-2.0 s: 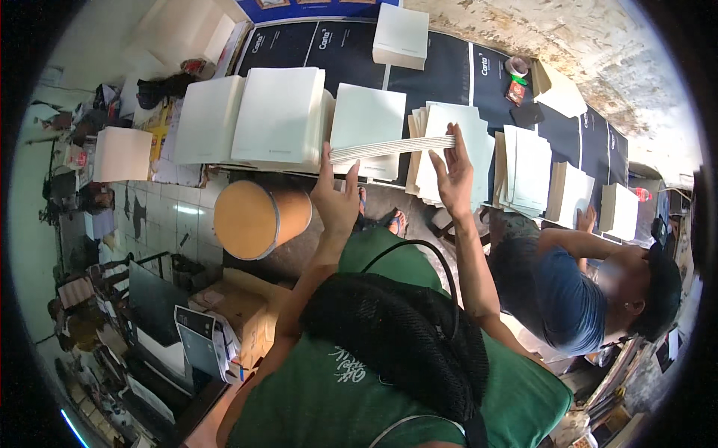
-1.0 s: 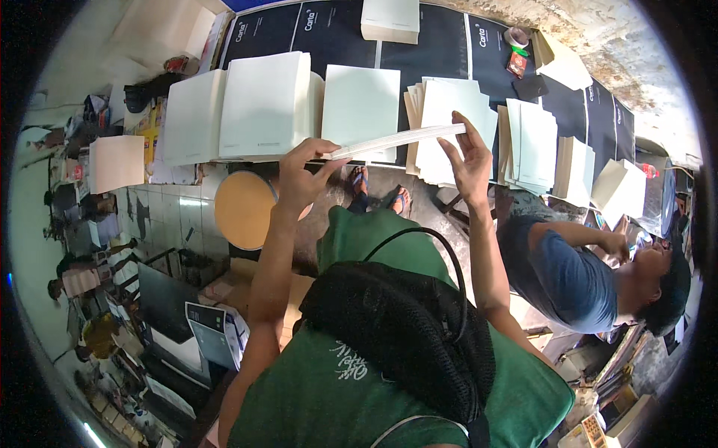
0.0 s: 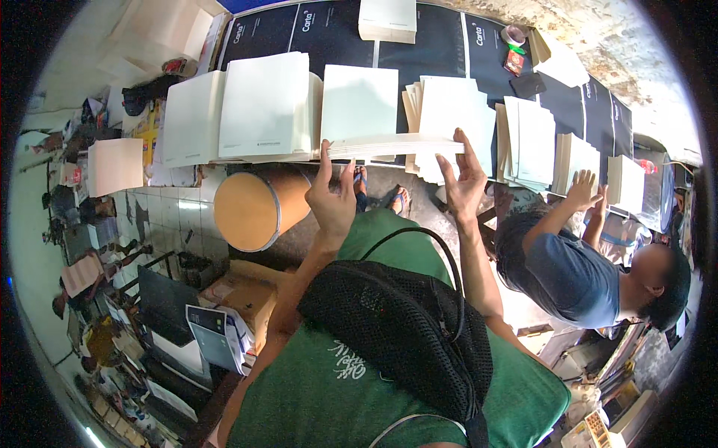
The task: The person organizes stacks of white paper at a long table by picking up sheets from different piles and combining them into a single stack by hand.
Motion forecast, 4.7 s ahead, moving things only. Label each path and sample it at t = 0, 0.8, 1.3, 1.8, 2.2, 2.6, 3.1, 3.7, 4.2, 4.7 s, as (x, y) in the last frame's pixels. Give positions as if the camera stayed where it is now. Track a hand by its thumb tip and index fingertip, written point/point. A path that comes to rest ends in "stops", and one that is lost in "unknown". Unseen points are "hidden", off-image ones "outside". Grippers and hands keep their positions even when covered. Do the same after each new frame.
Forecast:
squared bundle of white paper: (396, 144) (398, 149) (401, 149) (479, 150) (461, 167) (464, 162) (461, 162) (464, 164) (465, 131) (380, 96)
left hand: (349, 163)/(326, 137) (349, 171)/(342, 160) (350, 166)/(343, 158) (437, 137)/(438, 122) (421, 155)/(417, 133) (426, 154)/(418, 124) (425, 154)/(417, 123) (444, 169)/(447, 148) (440, 133)/(437, 113) (359, 112)/(353, 97)
right hand: (440, 158)/(461, 132) (442, 162)/(461, 137) (442, 159)/(460, 135) (507, 173)/(523, 161) (485, 191)/(500, 182) (486, 186)/(510, 179) (481, 183)/(509, 178) (480, 185)/(505, 178) (468, 165)/(496, 144) (415, 119)/(415, 113)

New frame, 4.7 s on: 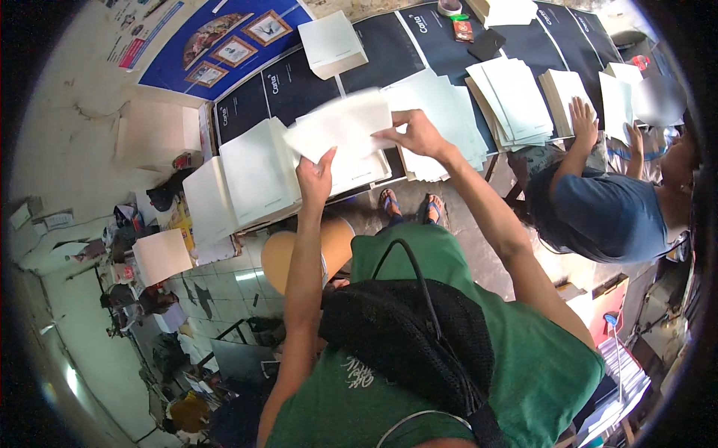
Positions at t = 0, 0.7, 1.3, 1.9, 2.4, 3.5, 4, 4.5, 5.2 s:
squared bundle of white paper: (342, 127) (392, 139) (386, 157) (402, 142) (472, 109) (489, 115) (479, 113) (374, 143) (376, 152)
left hand: (332, 148)/(323, 138) (369, 203)/(407, 143) (440, 208)/(421, 184) (405, 132)/(384, 97) (460, 170)/(453, 134) (458, 178)/(465, 143) (446, 174)/(444, 143) (323, 161)/(323, 152) (344, 186)/(309, 176)
right hand: (379, 133)/(379, 126) (432, 134)/(407, 130) (402, 161)/(379, 158) (432, 146)/(408, 142) (474, 136)/(453, 122) (476, 128)/(467, 114) (476, 128)/(458, 118) (420, 124)/(413, 114) (403, 143)/(409, 104)

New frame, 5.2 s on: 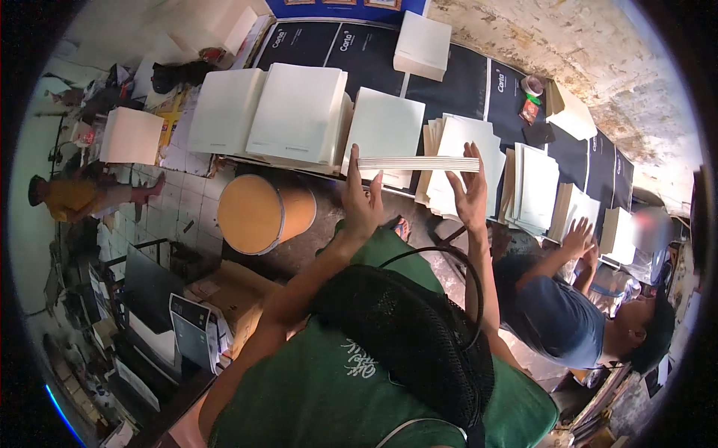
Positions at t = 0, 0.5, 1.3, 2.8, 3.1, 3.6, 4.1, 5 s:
squared bundle of white paper: (417, 165) (419, 167) (421, 174) (136, 149) (189, 143) stops
left hand: (380, 177)/(355, 148) (377, 176)/(356, 149) (371, 183)/(367, 166) (158, 157)/(154, 150) (199, 153)/(198, 154) (193, 150)/(180, 154) (227, 222)/(213, 228) (254, 224)/(251, 224)
right hand: (447, 172)/(471, 145) (449, 173)/(470, 148) (450, 181)/(469, 157) (442, 168)/(456, 151) (386, 198)/(405, 179) (440, 170)/(456, 167) (354, 140)/(378, 131) (380, 140)/(387, 138)

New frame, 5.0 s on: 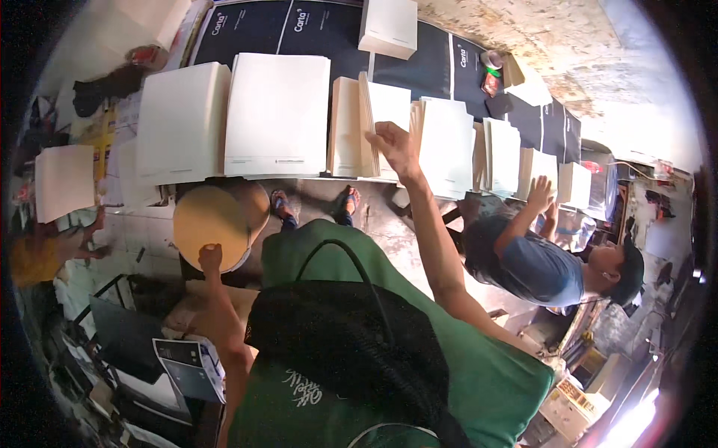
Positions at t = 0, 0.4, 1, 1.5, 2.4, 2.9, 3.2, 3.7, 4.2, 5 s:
loose bundle of white paper sheets: (368, 123) (375, 125) (367, 114) (364, 115) (369, 157) (287, 120) (279, 111) (196, 135) (174, 161) (150, 168)
left hand: (221, 241)/(217, 241) (240, 244)/(243, 242) (255, 298)/(251, 294) (245, 303)/(238, 300) (368, 181)/(360, 180) (250, 189)/(254, 173) (215, 171)/(190, 125) (175, 194)/(166, 178) (151, 218)/(153, 206) (138, 201)/(145, 199)
right hand: (368, 134)/(371, 130) (371, 137)/(372, 131) (342, 144)/(353, 129) (349, 147)/(364, 123) (374, 211)/(393, 175) (327, 177)/(298, 134) (329, 158)/(302, 128) (200, 189)/(171, 170) (203, 229)/(178, 201) (337, 142)/(361, 136)

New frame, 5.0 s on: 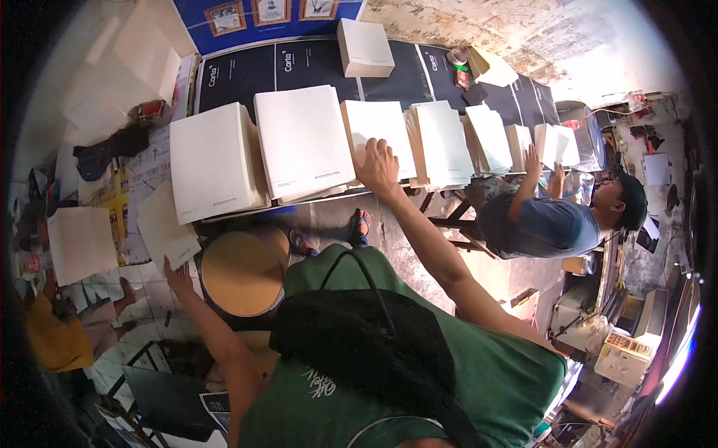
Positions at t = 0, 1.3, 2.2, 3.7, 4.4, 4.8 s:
loose bundle of white paper sheets: hidden (377, 134) (349, 83) (231, 144) (264, 136) (140, 240)
left hand: (164, 258)/(169, 257) (187, 269)/(179, 272) (297, 172)/(261, 151) (210, 169)/(198, 151) (240, 171)/(225, 159) (137, 238)/(133, 235)
right hand: (351, 157)/(370, 147) (353, 157)/(372, 150) (369, 131)/(365, 97) (267, 145)/(277, 106) (358, 148)/(361, 111) (414, 136)/(412, 128)

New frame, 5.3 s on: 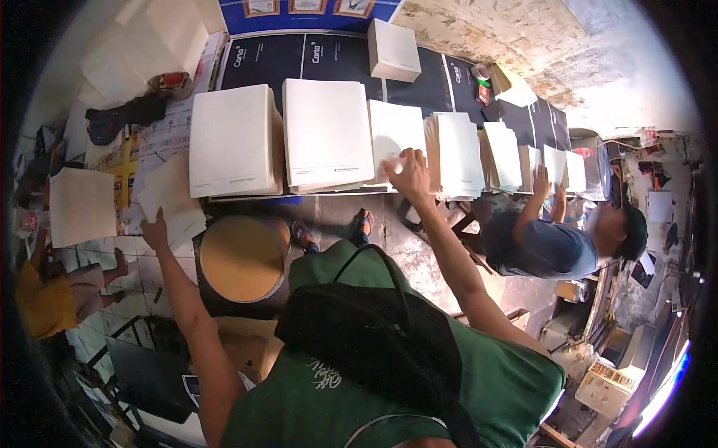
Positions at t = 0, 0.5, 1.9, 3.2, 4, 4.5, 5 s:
loose bundle of white paper sheets: (397, 137) (397, 137) (390, 131) (408, 153) (325, 132) (215, 159) (86, 180)
left hand: (162, 207)/(143, 220) (163, 250)/(151, 260) (214, 285)/(220, 286) (414, 152)/(404, 155) (293, 181)/(268, 134) (214, 205)/(216, 194) (176, 301)/(165, 298)
right hand: (387, 164)/(404, 155) (374, 159)/(387, 158) (372, 167)/(388, 153) (417, 201)/(432, 169) (391, 162)/(372, 133) (245, 192)/(221, 168) (135, 166)/(103, 166)

